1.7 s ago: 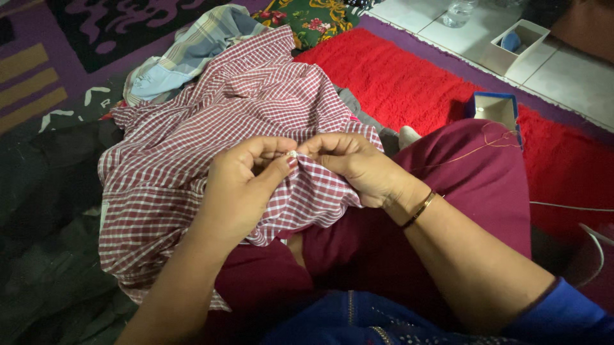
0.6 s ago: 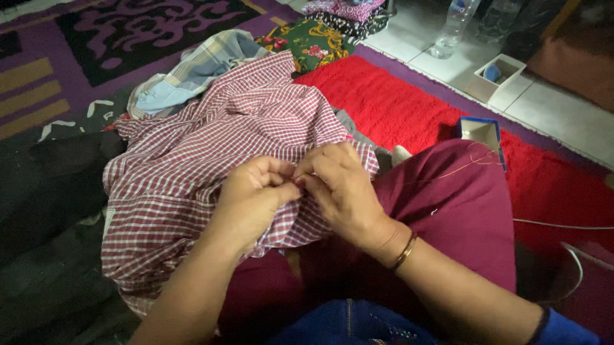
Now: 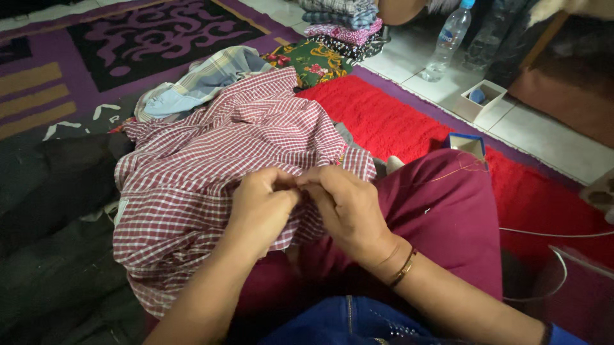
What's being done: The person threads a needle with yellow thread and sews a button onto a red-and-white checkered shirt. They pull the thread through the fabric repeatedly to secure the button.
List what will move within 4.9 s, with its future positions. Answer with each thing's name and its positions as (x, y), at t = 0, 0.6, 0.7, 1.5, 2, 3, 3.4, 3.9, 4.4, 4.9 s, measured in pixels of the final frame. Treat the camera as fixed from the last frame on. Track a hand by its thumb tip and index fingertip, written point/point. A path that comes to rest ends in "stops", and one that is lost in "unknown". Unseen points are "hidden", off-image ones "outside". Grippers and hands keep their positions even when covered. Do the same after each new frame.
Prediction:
red-and-white checkered shirt: (235, 163) (229, 170) (226, 167) (218, 165) (232, 158) (227, 159) (240, 155) (227, 156) (253, 168) (237, 145)
small white button: hidden (287, 187) (273, 182) (279, 175) (258, 176) (260, 177) (253, 172) (271, 176) (247, 165) (264, 161)
needle with yellow thread: (451, 172) (444, 168) (439, 166) (400, 178) (436, 170) (419, 171) (379, 280) (280, 175) (279, 168) (279, 160)
left hand: (298, 194)/(302, 183) (284, 192)/(285, 188) (274, 184)/(271, 180) (277, 179)/(275, 169) (260, 180)/(256, 172) (259, 181)/(258, 173) (252, 178)/(250, 172) (268, 178)/(266, 170) (246, 169)/(245, 163) (263, 167)/(259, 158)
right hand: (313, 184)/(307, 178) (357, 157)/(352, 153) (364, 183)/(353, 186) (290, 186)/(289, 185) (412, 207)/(418, 229) (321, 208)/(322, 209) (373, 261)/(371, 262) (276, 177)/(277, 181) (349, 246)/(350, 247) (288, 172)/(287, 176)

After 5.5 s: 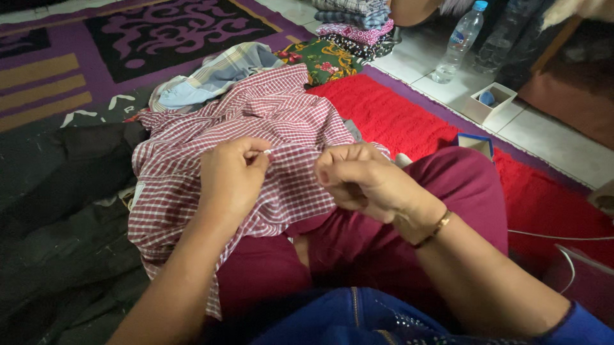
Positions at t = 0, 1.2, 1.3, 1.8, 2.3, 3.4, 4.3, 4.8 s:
red-and-white checkered shirt: (254, 137) (252, 134) (250, 133) (251, 133) (248, 138) (243, 140) (257, 143) (261, 154)
small white button: (268, 151) (273, 153) (272, 153) (271, 155) (273, 158) (262, 155) (279, 127) (285, 116)
needle with yellow thread: (312, 161) (316, 153) (298, 153) (281, 153) (278, 157) (271, 159) (280, 76) (303, 119)
left hand: (267, 157)/(269, 146) (273, 160)/(271, 148) (274, 158)/(271, 147) (271, 160)/(268, 148) (271, 161)/(271, 152) (258, 154)/(251, 155) (273, 88)/(272, 85) (283, 120)/(285, 121)
right hand: (324, 175)/(326, 180) (330, 164)/(313, 169) (312, 161)/(299, 163) (288, 163)/(286, 163) (288, 167)/(285, 162) (281, 165)/(277, 159) (288, 77)/(287, 76) (307, 114)/(299, 117)

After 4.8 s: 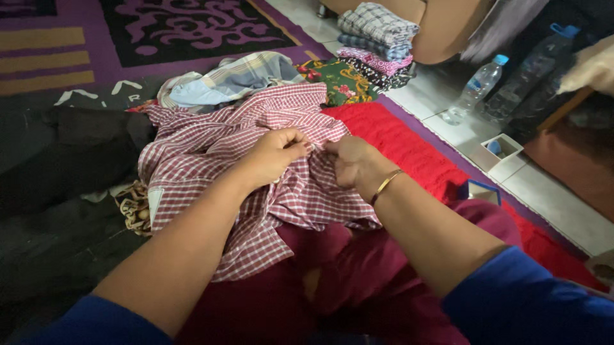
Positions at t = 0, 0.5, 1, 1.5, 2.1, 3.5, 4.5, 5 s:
red-and-white checkered shirt: (278, 182) (275, 180) (276, 176) (273, 174) (270, 172) (273, 173) (277, 173) (278, 175)
small white button: (310, 147) (299, 149) (293, 143) (272, 129) (258, 122) (258, 128) (261, 137) (246, 151)
needle with yellow thread: (322, 148) (357, 145) (377, 155) (404, 162) (394, 166) (404, 152) hidden hidden
left hand: (307, 150)/(309, 151) (297, 153)/(300, 154) (287, 146)/(294, 145) (269, 132)/(280, 130) (255, 125)/(273, 127) (253, 126)/(272, 120) (252, 132)/(266, 131) (238, 149)/(251, 150)
right hand: (326, 143)/(319, 145) (370, 132)/(369, 136) (422, 152)/(412, 149) (492, 156)/(489, 155) (425, 175)/(425, 174) (423, 153)/(416, 148) (447, 164)/(446, 170) (431, 168)/(435, 171)

